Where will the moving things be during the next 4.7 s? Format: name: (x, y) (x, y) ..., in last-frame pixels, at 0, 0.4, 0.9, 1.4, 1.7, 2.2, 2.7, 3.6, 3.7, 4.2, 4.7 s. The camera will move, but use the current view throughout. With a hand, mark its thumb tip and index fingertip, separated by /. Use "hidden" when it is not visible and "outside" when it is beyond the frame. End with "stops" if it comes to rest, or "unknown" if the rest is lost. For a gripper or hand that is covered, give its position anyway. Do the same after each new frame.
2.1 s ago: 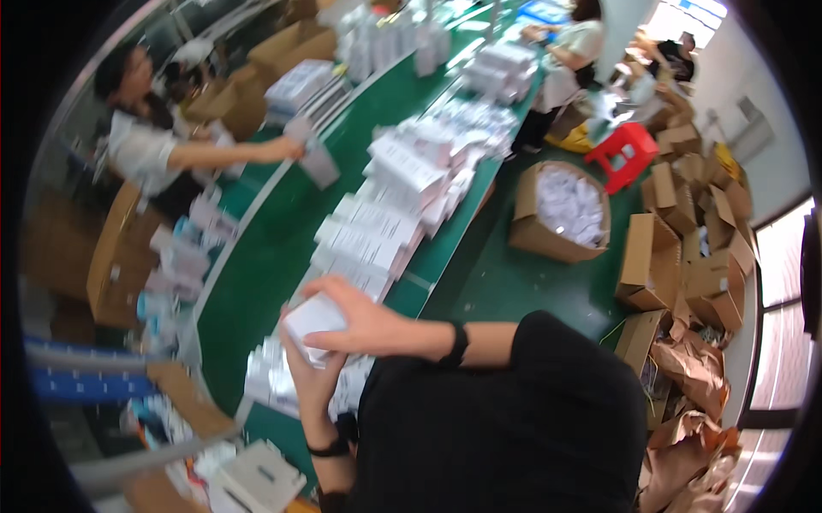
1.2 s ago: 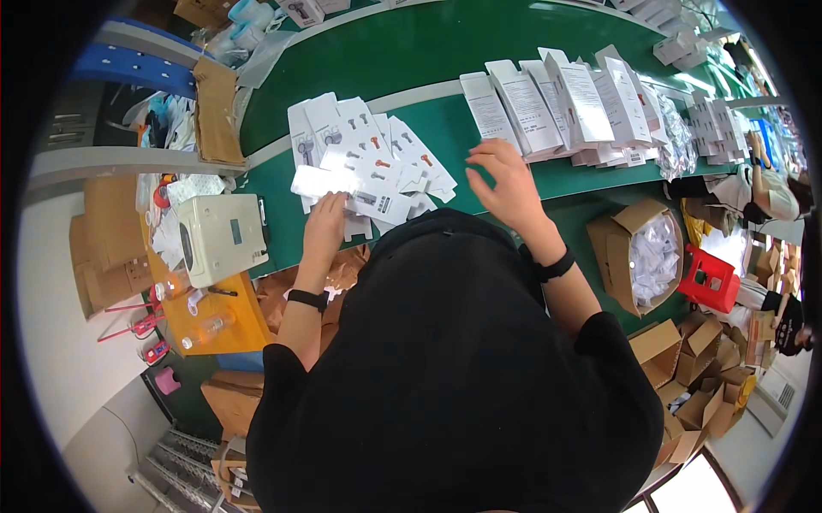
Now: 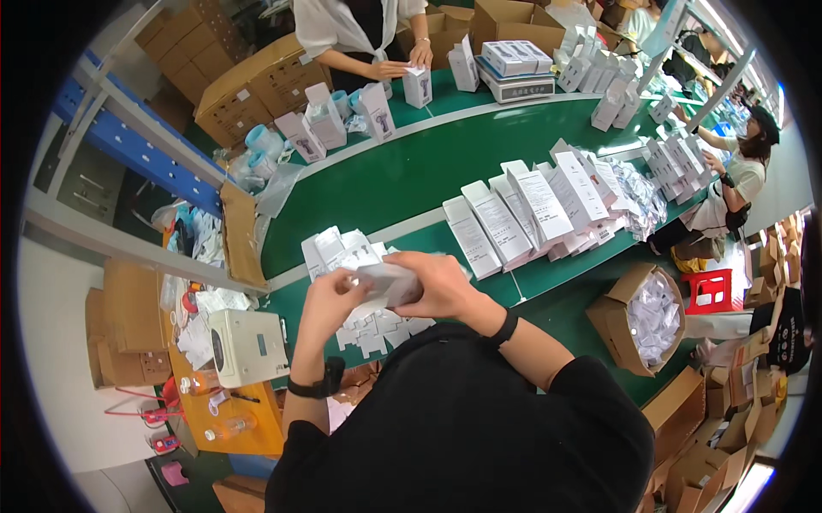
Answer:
white product box: (383, 285) (416, 257) (451, 262) (427, 259) (521, 219) stops
white product box: hidden hidden hidden hidden (349, 293) (370, 280) (376, 276) (420, 262) (421, 262) (415, 276) (470, 239)
left hand: (368, 290)/(347, 259) (390, 267)/(379, 216) (433, 266)/(439, 254) (429, 304)/(425, 257) (372, 338)/(362, 308) (366, 311)/(358, 300) (347, 290)/(341, 273) (413, 251)/(408, 219) (421, 258)/(419, 226) (421, 290)/(412, 254) (379, 330)/(366, 304)
right hand: (397, 316)/(387, 247) (413, 259)/(419, 216) (456, 264)/(448, 228) (449, 302)/(459, 253) (531, 252)/(537, 234) (415, 317)/(412, 262) (384, 313)/(391, 232) (433, 243)/(424, 219) (442, 250)/(431, 226) (426, 272)/(426, 237) (477, 271)/(480, 251)

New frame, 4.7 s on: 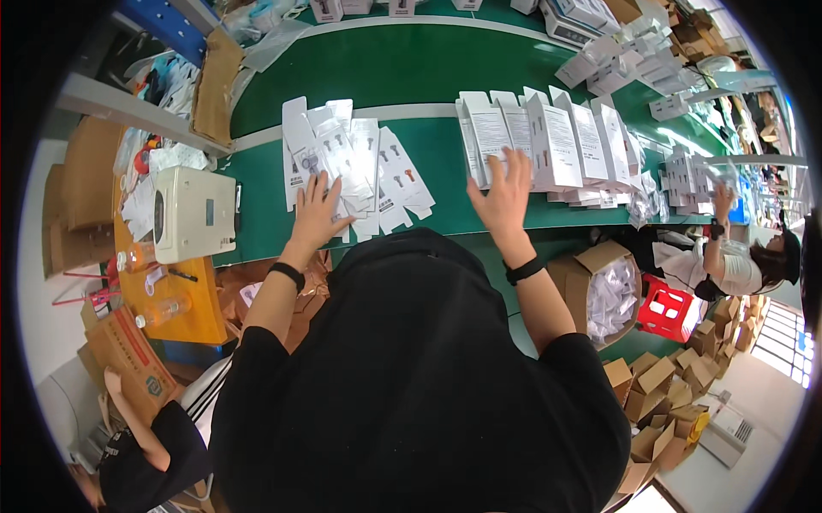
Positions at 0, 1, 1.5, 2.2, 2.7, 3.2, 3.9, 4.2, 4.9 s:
white product box: (324, 164) (401, 141) (432, 145) (431, 159) (501, 119) (521, 128) stops
white product box: hidden hidden hidden hidden (321, 158) (305, 197) (356, 169) (397, 145) (439, 139)
left hand: (345, 214)/(338, 182) (377, 180)/(365, 107) (381, 120)/(409, 95) (421, 157)/(428, 133) (342, 201)/(326, 157) (304, 251)/(307, 226) (335, 199)/(334, 177) (331, 167)/(332, 96) (429, 136)/(439, 106)
right hand: (477, 178)/(489, 159) (411, 157)/(422, 83) (441, 138)/(439, 104) (433, 154)/(428, 111) (500, 164)/(518, 147) (406, 190)/(402, 171) (364, 206)/(341, 129) (389, 180)/(414, 97) (453, 129)/(448, 104)

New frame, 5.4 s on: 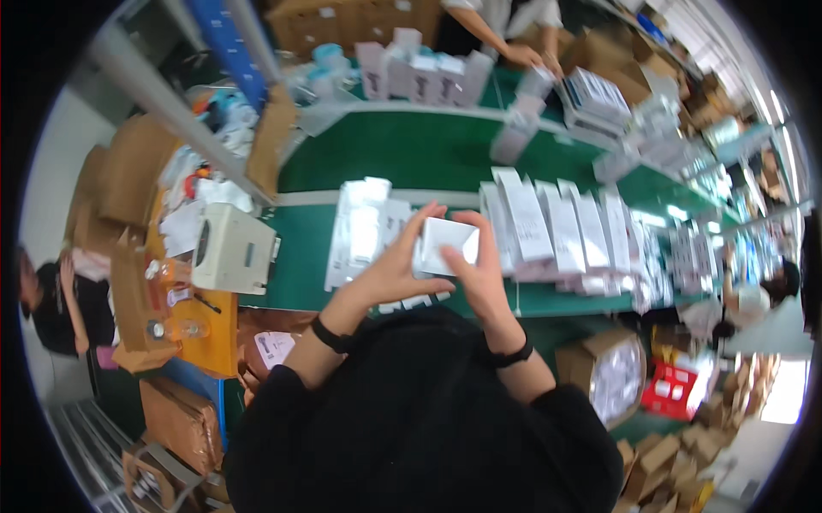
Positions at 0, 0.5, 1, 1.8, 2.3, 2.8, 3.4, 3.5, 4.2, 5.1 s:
white product box: (447, 246) (599, 220) (612, 216) stops
white product box: hidden (353, 234) (351, 253) (387, 226) (448, 220) (448, 240) (570, 204) (579, 206) stops
white product box: hidden hidden hidden hidden hidden (349, 245) (349, 245) (347, 251) (379, 243) (448, 228)
left hand: (448, 277)/(441, 216) (357, 313)/(358, 268) (359, 315)/(363, 285) (356, 240)/(352, 215) (420, 203)/(424, 169) (436, 240)/(444, 221) (361, 315)/(368, 273) (347, 315)/(357, 287) (369, 256)/(369, 237) (435, 227)/(442, 196)
right hand: (441, 253)/(458, 221) (593, 257)/(616, 245) (446, 264)/(460, 240) (383, 269)/(398, 196) (454, 220)/(461, 187) (452, 232)/(451, 203) (564, 245)/(587, 223) (573, 252)/(584, 233) (383, 287)/(385, 208) (463, 226)/(460, 195)

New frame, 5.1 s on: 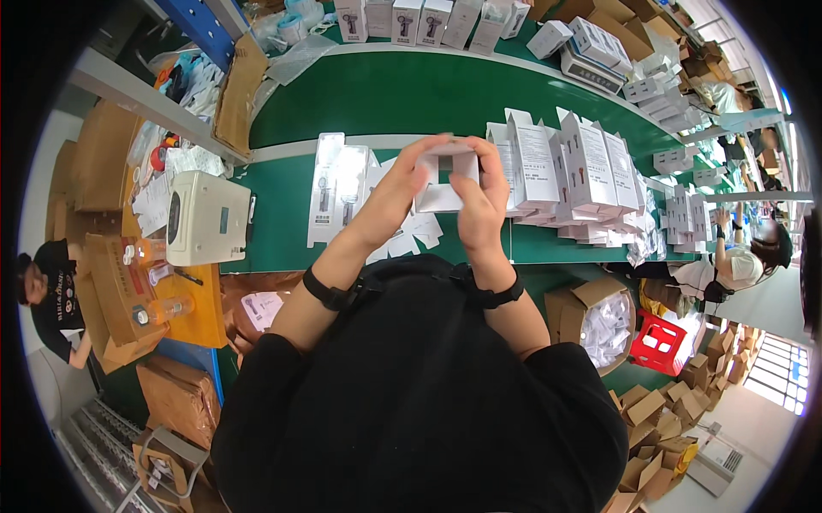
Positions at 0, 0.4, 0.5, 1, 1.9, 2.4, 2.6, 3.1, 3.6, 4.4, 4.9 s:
white product box: (446, 180) (445, 187) (439, 196) (549, 153) (561, 152) stops
white product box: (326, 190) (326, 190) (326, 190) (326, 190) (385, 192) (398, 192) (413, 173) (449, 185) (449, 193) (478, 184) (478, 184)
white product box: hidden hidden hidden hidden hidden hidden hidden hidden hidden (356, 181) (322, 194)
left hand: (427, 175)/(434, 141) (435, 195)/(436, 151) (437, 212)/(433, 148) (321, 270)/(330, 235) (356, 209)/(359, 193) (379, 186)/(375, 145) (411, 195)/(392, 123) (432, 178)/(446, 147) (433, 223)/(433, 158) (388, 212)/(383, 183) (366, 210)/(379, 179)
right hand: (459, 174)/(456, 139) (449, 181)/(456, 147) (431, 202)/(449, 159) (544, 197)/(562, 175) (365, 229)/(411, 136) (393, 226)/(416, 144) (416, 196)/(433, 130) (457, 176)/(455, 144) (440, 206)/(461, 161) (453, 238)/(469, 208) (633, 312)/(646, 267)

